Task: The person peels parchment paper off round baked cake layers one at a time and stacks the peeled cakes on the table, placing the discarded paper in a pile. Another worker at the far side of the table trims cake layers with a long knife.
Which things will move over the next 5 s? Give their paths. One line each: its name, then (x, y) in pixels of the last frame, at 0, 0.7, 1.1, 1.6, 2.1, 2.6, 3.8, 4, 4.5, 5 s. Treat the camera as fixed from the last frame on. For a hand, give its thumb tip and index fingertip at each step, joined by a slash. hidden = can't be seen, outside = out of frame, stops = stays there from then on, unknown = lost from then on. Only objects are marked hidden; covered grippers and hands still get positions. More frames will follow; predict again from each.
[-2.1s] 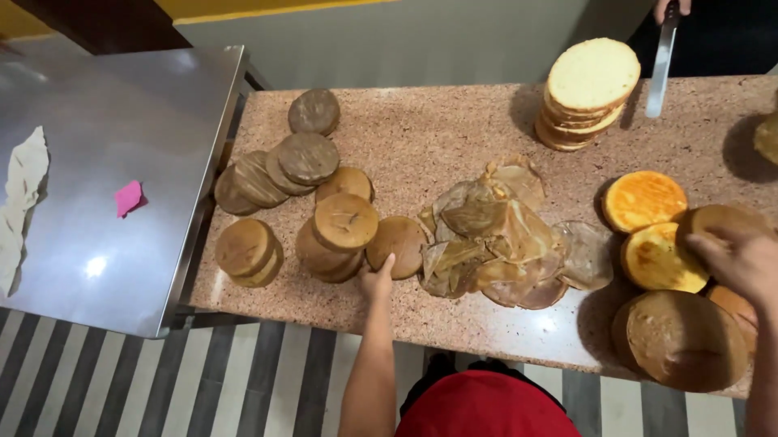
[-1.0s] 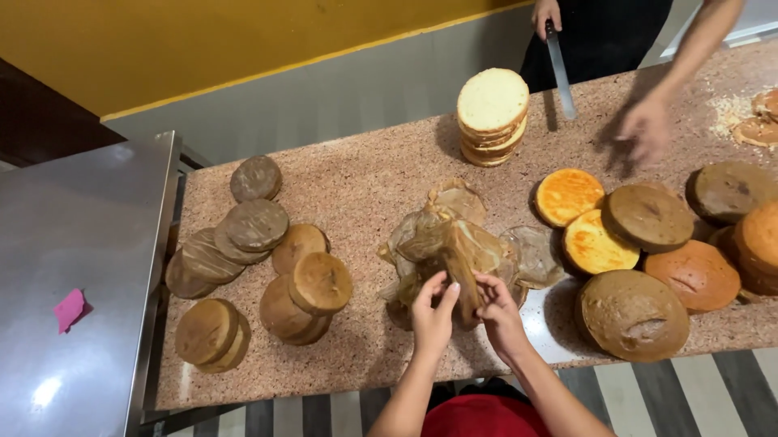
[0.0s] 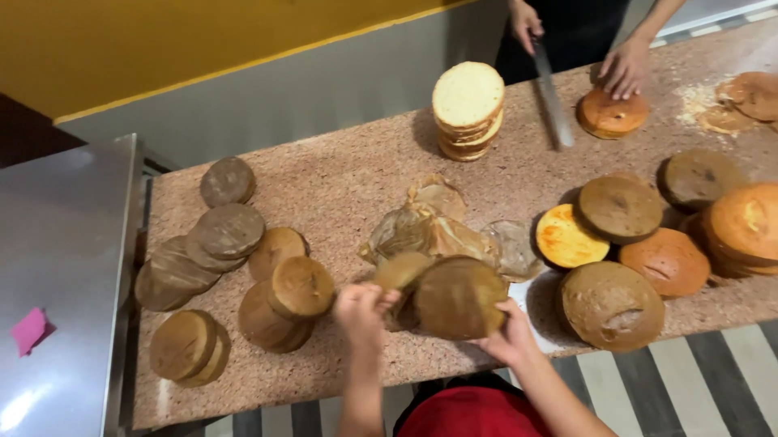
small brown cake layer: (461, 297) (461, 303) (480, 282) (470, 299) (482, 281) (468, 292) (472, 291) (469, 294) (491, 278) (489, 299)
brown parchment paper liner: (404, 273) (446, 304) (444, 332) (473, 298) (491, 288) (470, 282) (472, 291) (469, 295) hidden hidden
left hand: (377, 292)/(380, 293) (446, 270)/(441, 268) (425, 367)/(418, 369) (442, 282)/(437, 269) (358, 306)/(359, 309) (469, 292)/(457, 283) (459, 315)/(455, 312) (461, 319)/(455, 314) (388, 317)/(388, 320) (433, 295)/(432, 290)
right hand: (498, 301)/(470, 293) (492, 310)/(472, 298) (512, 294)/(491, 284) (510, 311)/(488, 293) (512, 296)/(488, 288) (493, 317)/(489, 284) (503, 319)/(501, 280) (497, 321)/(495, 287) (526, 298)/(497, 281) (529, 313)/(500, 286)

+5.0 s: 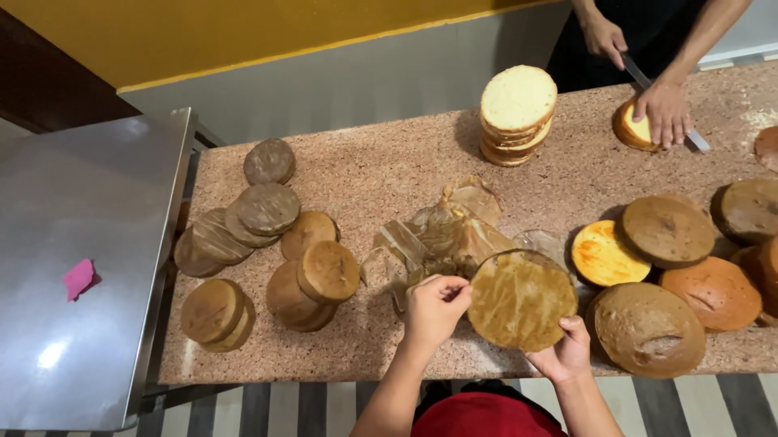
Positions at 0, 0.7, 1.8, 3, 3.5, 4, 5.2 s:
small brown cake layer: (521, 300) (584, 201) (555, 178) stops
small brown cake layer: (328, 271) (328, 271) (344, 260) (476, 305) (523, 269) (502, 292) (572, 157)
small brown cake layer: (292, 296) (292, 296) (292, 296) (292, 296) (292, 296) (292, 296) (310, 277)
brown parchment paper liner: hidden hidden hidden (476, 305) (439, 313) (470, 292) hidden
left hand: (469, 288)/(467, 282) (524, 275)/(524, 248) (348, 257)/(316, 248) (454, 273)/(454, 255) (398, 305)/(395, 307) (467, 268)/(466, 265) (315, 280)/(294, 289)
right hand: (563, 319)/(534, 289) (607, 231)/(609, 224) (456, 324)/(458, 311) (521, 313)/(493, 298) (559, 280)/(527, 265) (543, 294)/(509, 281) (547, 182)/(563, 169)

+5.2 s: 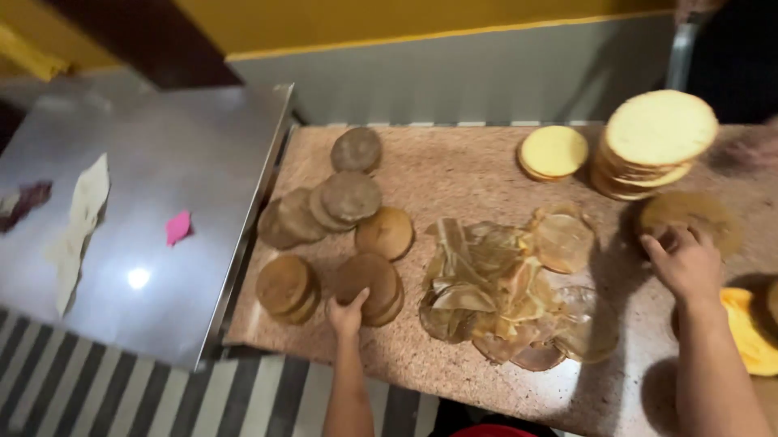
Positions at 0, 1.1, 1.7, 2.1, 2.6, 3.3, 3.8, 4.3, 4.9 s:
small brown cake layer: (365, 283) (520, 318) (536, 322) (618, 306) (731, 220) (678, 223) stops
small brown cake layer: (385, 313) (385, 313) (385, 313) (385, 313) (385, 279) (398, 285) (516, 315) (528, 325) (719, 249)
brown parchment paper liner: hidden (478, 293) (458, 296) (427, 258) hidden hidden hidden hidden hidden
brown parchment paper liner: hidden hidden hidden hidden hidden hidden (502, 301) (503, 317) (467, 295)
left hand: (367, 286)/(342, 288) (515, 318)/(511, 315) (415, 286)/(410, 280) (435, 279)/(437, 278) (394, 289)/(354, 290) (408, 298)/(390, 287) (515, 344)/(513, 338) (484, 312)/(487, 317) (477, 315)/(470, 316)
right hand: (645, 237)/(667, 226) (541, 318)/(514, 311) (566, 331)/(553, 315) (647, 324)/(622, 313) (690, 267)/(711, 220) (448, 334)/(453, 309) (539, 330)/(515, 317) (563, 337)/(544, 323) (719, 283)/(748, 265)

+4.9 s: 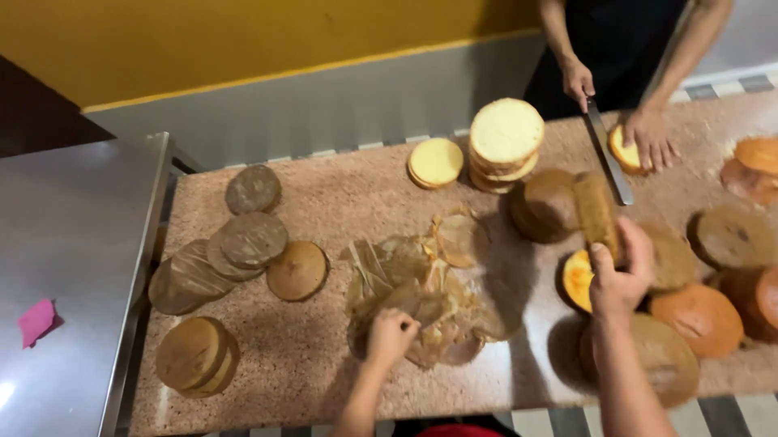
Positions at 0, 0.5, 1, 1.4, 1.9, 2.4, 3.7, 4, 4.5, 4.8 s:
small brown cake layer: (597, 218) (593, 174) (585, 183) stops
small brown cake layer: (297, 269) (299, 254) (309, 292) (353, 318) (431, 352) (466, 328) (546, 327) (515, 251) (506, 260) (506, 260)
small dark brown cake layer: (254, 239) (254, 239) (254, 239) (254, 239) (254, 239) (254, 239) (254, 239) (254, 239) (273, 226) (288, 220)
brown parchment paper liner: hidden hidden hidden (402, 296) (350, 281) (360, 273) (360, 273) (360, 273) hidden hidden
brown parchment paper liner: hidden hidden hidden hidden hidden hidden hidden hidden (280, 226) (299, 219)
left hand: (416, 323)/(409, 325) (308, 257)/(291, 274) (353, 302)/(337, 286) (388, 343)/(385, 334) (306, 266)/(307, 271) (476, 349)/(469, 336) (464, 281)/(472, 251) (421, 302)/(423, 273) (280, 222)/(249, 222) (294, 218)/(271, 207)
right hand: (600, 249)/(619, 228) (568, 219)/(573, 209) (376, 296)/(384, 277) (421, 318)/(407, 311) (481, 356)/(454, 333) (489, 346)/(489, 319) (581, 342)/(572, 316) (494, 279)/(508, 255) (495, 331)/(501, 321) (420, 350)/(425, 337)

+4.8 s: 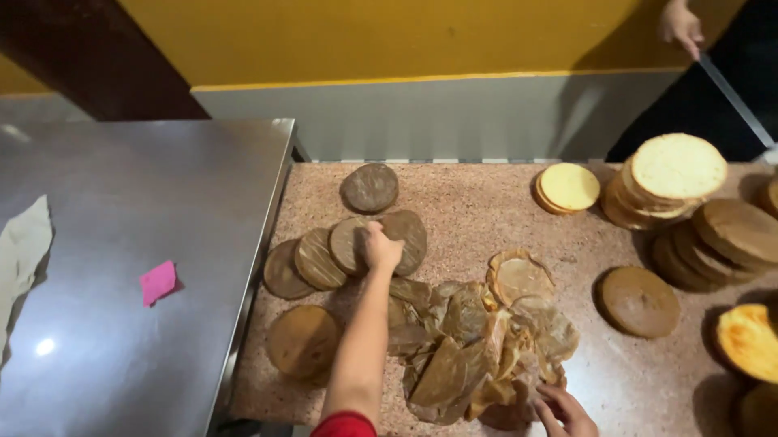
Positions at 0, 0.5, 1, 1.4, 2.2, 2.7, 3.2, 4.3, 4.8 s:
small dark brown cake layer: (402, 242) (514, 335) (596, 376) (587, 377) (649, 292) (651, 293) (651, 293) (651, 293) hidden
small olive-brown cake layer: (350, 244) (350, 244) (350, 244) (350, 244) (350, 244) (373, 247) (514, 326) (728, 321) (647, 284)
brown parchment paper liner: (402, 242) (511, 334) (584, 368) (579, 366) (460, 321) (460, 321) hidden hidden hidden
brown parchment paper liner: hidden hidden hidden hidden hidden (371, 249) (498, 322) (429, 324) (458, 321)
left hand: (404, 239)/(380, 225) (507, 341)/(490, 313) (587, 387)/(586, 380) (575, 386)/(578, 380) (405, 309)/(384, 292) (371, 246)/(343, 231) (484, 314)/(470, 293) (461, 351)/(461, 353) (372, 202)/(357, 216)
right hand: (537, 401)/(540, 386) (566, 345)/(525, 327) (624, 394)/(610, 367) (619, 396)/(601, 364) (619, 308)/(632, 286) (547, 398)/(549, 381) (560, 328)/(516, 312) (728, 364)/(750, 333) (664, 289)/(680, 276)

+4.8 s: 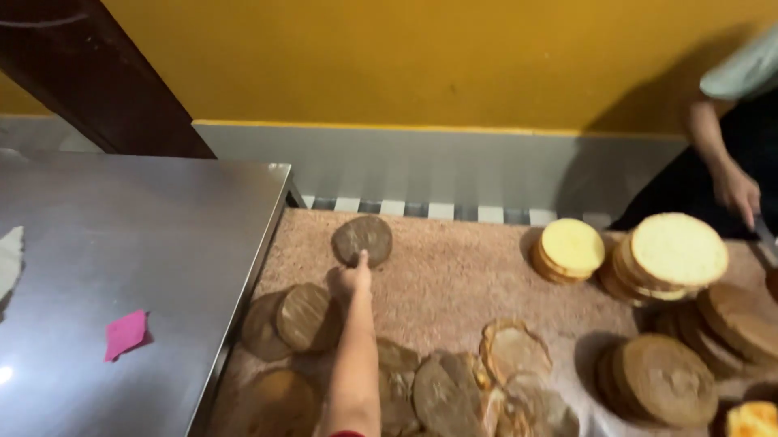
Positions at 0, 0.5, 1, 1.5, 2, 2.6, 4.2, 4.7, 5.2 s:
small dark brown cake layer: (362, 242) (400, 258) (499, 418) outside outside (641, 380) stops
small streaked brown cake layer: (308, 317) (308, 317) (308, 317) (308, 317) (308, 317) (302, 310) outside outside outside
small dark brown cake layer: (263, 328) (263, 328) (263, 328) (263, 328) (263, 328) (263, 328) (263, 328) (263, 328) (278, 300)
brown parchment paper liner: (362, 242) (402, 260) (488, 398) outside (387, 383) (436, 396) hidden hidden hidden
brown parchment paper liner: hidden hidden hidden hidden hidden (305, 305) (430, 350) (417, 395) (417, 395)
left hand: (366, 248)/(348, 260) (391, 273)/(371, 272) outside outside outside (301, 307)/(265, 302) (431, 402)/(428, 407) (259, 344)/(246, 341) (275, 306)/(246, 309)

